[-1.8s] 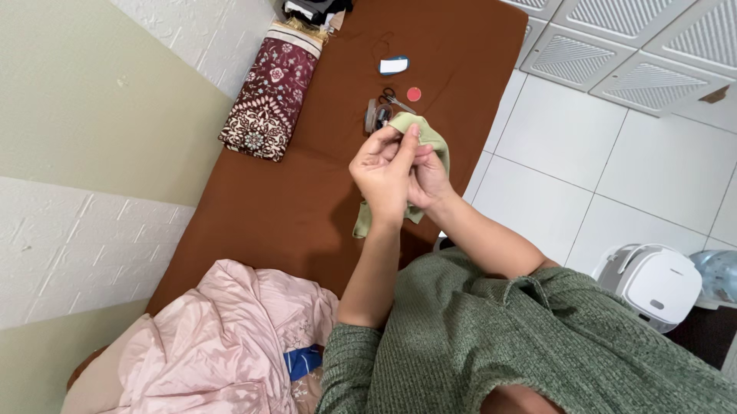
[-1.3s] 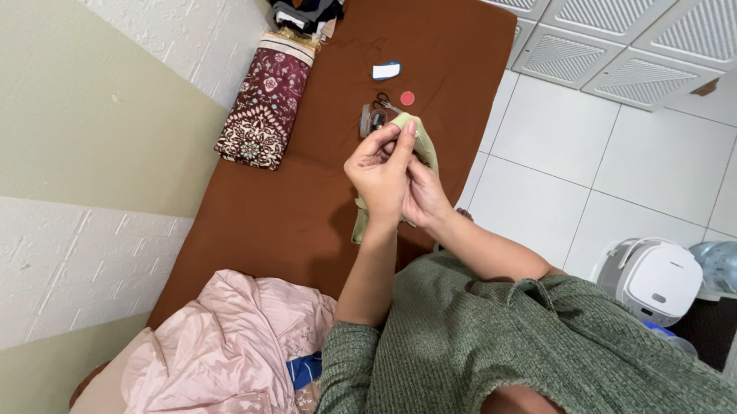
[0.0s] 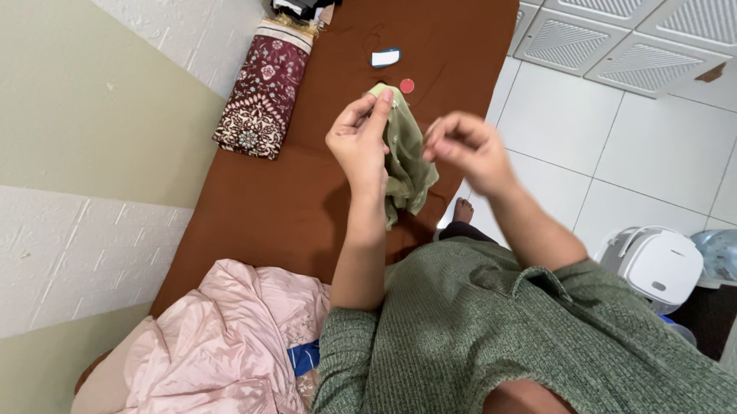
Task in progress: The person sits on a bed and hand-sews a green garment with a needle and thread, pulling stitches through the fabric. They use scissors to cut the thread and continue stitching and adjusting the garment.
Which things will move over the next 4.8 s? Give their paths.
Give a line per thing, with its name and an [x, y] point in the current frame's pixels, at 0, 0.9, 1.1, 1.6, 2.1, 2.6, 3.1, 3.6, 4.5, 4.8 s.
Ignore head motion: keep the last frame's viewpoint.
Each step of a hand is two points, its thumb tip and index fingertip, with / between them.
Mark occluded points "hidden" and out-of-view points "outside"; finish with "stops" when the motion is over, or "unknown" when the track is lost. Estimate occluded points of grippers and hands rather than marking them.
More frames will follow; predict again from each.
light green garment: [409, 161] [429, 124] [446, 134] [416, 186] [414, 165] [420, 154] [414, 173] [411, 190] [394, 171] [396, 173]
sewing needle with thread: [424, 145] hidden hidden hidden hidden hidden [418, 110] [407, 146] [477, 126] [500, 116]
left hand: [383, 97]/[379, 99] [404, 93]/[395, 96] [403, 93]/[389, 78] [404, 89]/[383, 71] [401, 94]/[391, 81] [394, 120]/[393, 107] [399, 123]/[401, 123] [402, 141]/[403, 142] [370, 100]/[370, 106] [388, 100]/[385, 102]
right hand: [439, 146]/[436, 145] [393, 129]/[401, 106] [412, 119]/[419, 102] [418, 102]/[404, 90] [450, 109]/[443, 121] [454, 96]/[455, 118] [428, 113]/[428, 109] [411, 150]/[413, 143] [493, 113]/[490, 114] [515, 97]/[512, 102]

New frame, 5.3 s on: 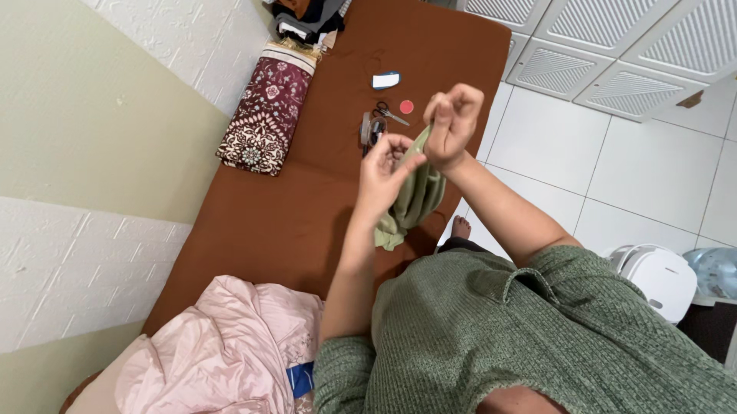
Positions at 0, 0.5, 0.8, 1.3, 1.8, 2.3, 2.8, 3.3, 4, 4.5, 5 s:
light green garment: [417, 193] [430, 170] [431, 176] [416, 186] [410, 191] [412, 193] [427, 189] [445, 184] [442, 194] [442, 212] [409, 201]
sewing needle with thread: hidden hidden hidden hidden [422, 125] [425, 151] [426, 145] [449, 161] [440, 174] [443, 173] [427, 155]
left hand: [416, 156]/[410, 147] [415, 186]/[419, 189] [419, 199]/[418, 201] [404, 158]/[410, 145] [400, 144]/[405, 141] [406, 151]/[409, 149] [418, 156]/[411, 148] [428, 168]/[438, 151] [420, 177]/[426, 162] [430, 173]/[428, 162] [406, 149]/[411, 152]
right hand: [445, 104]/[447, 100] [486, 181]/[501, 176] [489, 193]/[502, 180] [470, 115]/[479, 108] [427, 119]/[429, 118] [435, 150]/[435, 144] [437, 150]/[437, 143] [454, 155]/[458, 152] [445, 173]/[454, 166] [444, 171]/[467, 168] [439, 158]/[438, 153]

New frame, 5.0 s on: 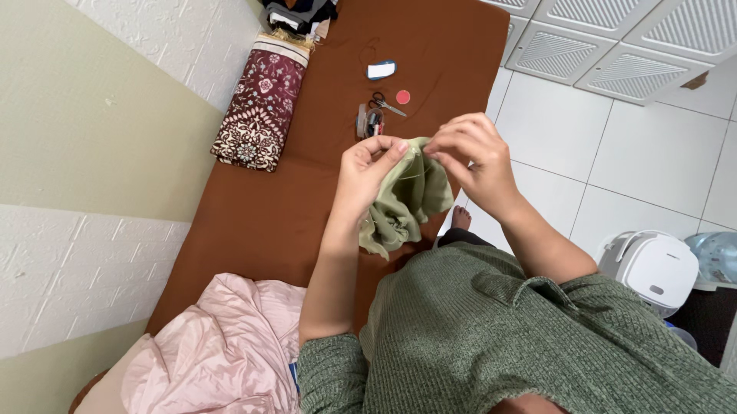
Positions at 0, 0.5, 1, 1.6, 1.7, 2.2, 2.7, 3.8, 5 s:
light green garment: [405, 198] [405, 201] [410, 204] [426, 205] [428, 211] [404, 204] [402, 204] [424, 208] [404, 201]
sewing needle with thread: [423, 151] [421, 154] [421, 154] [433, 155] [436, 156] [413, 157] [414, 155] [438, 162] [415, 146]
left hand: [402, 145]/[406, 147] [403, 147]/[406, 146] [408, 150]/[408, 150] [421, 166]/[423, 151] [424, 166]/[427, 153] [395, 146]/[392, 148] [396, 146]/[396, 149] [425, 164]/[424, 150] [398, 144]/[401, 143]
right hand: [435, 154]/[434, 148] [428, 155]/[432, 150] [425, 155]/[432, 149] [437, 152]/[440, 147] [438, 154]/[441, 150] [421, 164]/[417, 154] [421, 156]/[423, 148] [435, 159]/[435, 157] [423, 148]/[437, 147]

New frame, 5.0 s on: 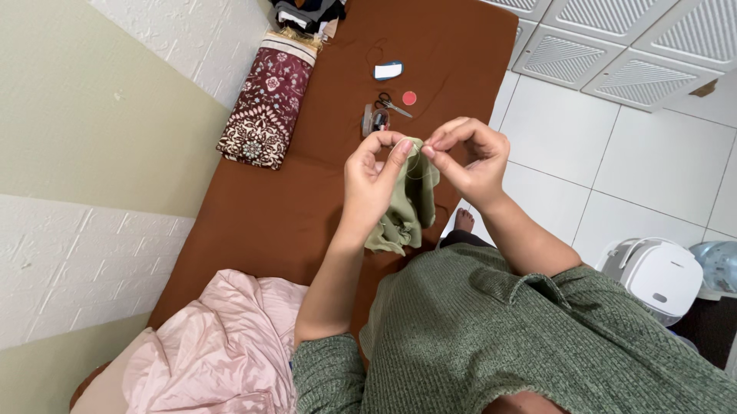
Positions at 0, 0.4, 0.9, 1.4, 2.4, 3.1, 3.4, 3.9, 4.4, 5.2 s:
light green garment: [409, 201] [410, 200] [412, 201] [419, 200] [404, 183] [402, 193] [404, 195] [417, 204] [414, 211] [416, 214]
sewing needle with thread: [421, 147] [424, 147] [427, 144] [425, 141] hidden [426, 144] [419, 147] [423, 150] [425, 166] [435, 155]
left hand: [405, 145]/[408, 143] [406, 142]/[409, 140] [410, 141]/[411, 138] [415, 138]/[410, 135] [426, 191]/[420, 183] [402, 132]/[400, 133] [404, 136]/[402, 136] [415, 156]/[419, 139] [411, 167]/[417, 151] [405, 174]/[411, 171]
right hand: [429, 149]/[443, 148] [431, 148]/[449, 153] [434, 146]/[453, 153] [434, 143]/[451, 154] [434, 197]/[440, 201] [430, 149]/[435, 143] [423, 151]/[428, 144] [426, 153]/[430, 149] [427, 168]/[436, 162] [455, 139]/[445, 143]

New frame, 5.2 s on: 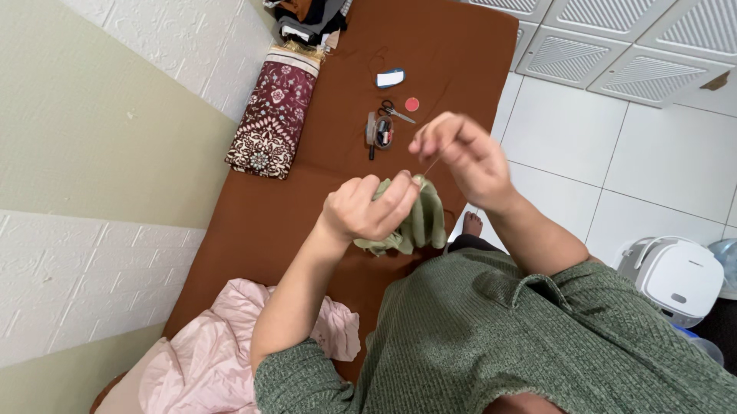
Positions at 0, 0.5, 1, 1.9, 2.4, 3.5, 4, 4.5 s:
light green garment: [417, 221] [409, 215] [403, 208] [391, 214] [420, 202] [421, 213] [420, 212] [403, 217]
sewing needle with thread: [433, 162] [412, 160] [414, 144] [526, 67] [491, 132] [437, 175] [436, 169] [413, 165]
left hand: [405, 181]/[411, 179] [403, 168]/[403, 162] [401, 153]/[394, 146] [381, 171]/[385, 166] [391, 190]/[403, 188] [399, 199]/[408, 201] [401, 192]/[410, 185] [408, 169]/[409, 166]
right hand: [452, 146]/[443, 150] [422, 159]/[417, 161] [429, 127]/[423, 129] [530, 50]/[529, 56] [511, 120]/[511, 108] [444, 167]/[430, 169] [442, 167]/[427, 160] [416, 164]/[414, 158]

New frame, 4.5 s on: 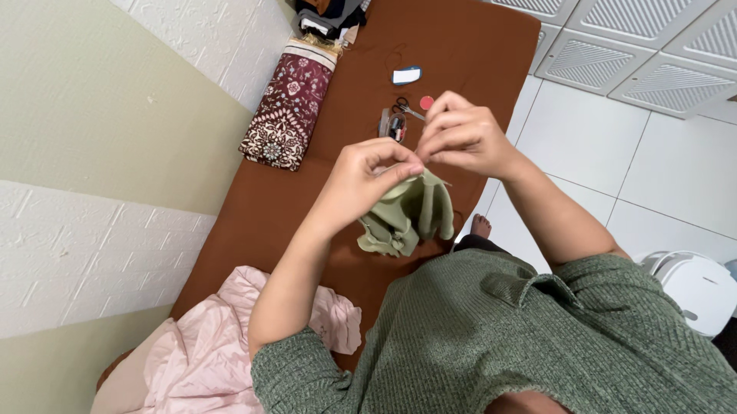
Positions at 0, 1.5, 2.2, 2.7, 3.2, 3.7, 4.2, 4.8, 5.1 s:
light green garment: [409, 214] [392, 197] [411, 214] [417, 205] [427, 220] [423, 219] [425, 222] [424, 226] [425, 229]
sewing needle with thread: [421, 162] [459, 187] [424, 163] [424, 164] [434, 177] [430, 181] [429, 186] [431, 191] [435, 192]
left hand: [416, 166]/[417, 163] [370, 121]/[365, 123] [413, 161]/[412, 154] [417, 169]/[418, 156] [427, 189]/[429, 179] [421, 191]/[424, 180] [421, 193]/[424, 182] [425, 197]/[426, 186] [429, 199]/[428, 188]
right hand: [425, 162]/[423, 156] [479, 173]/[466, 175] [429, 167]/[432, 160] [427, 166]/[433, 162] [434, 179]/[441, 175] [433, 183]/[438, 178] [434, 187]/[438, 184] [434, 190]/[439, 188] [437, 192]/[441, 189]

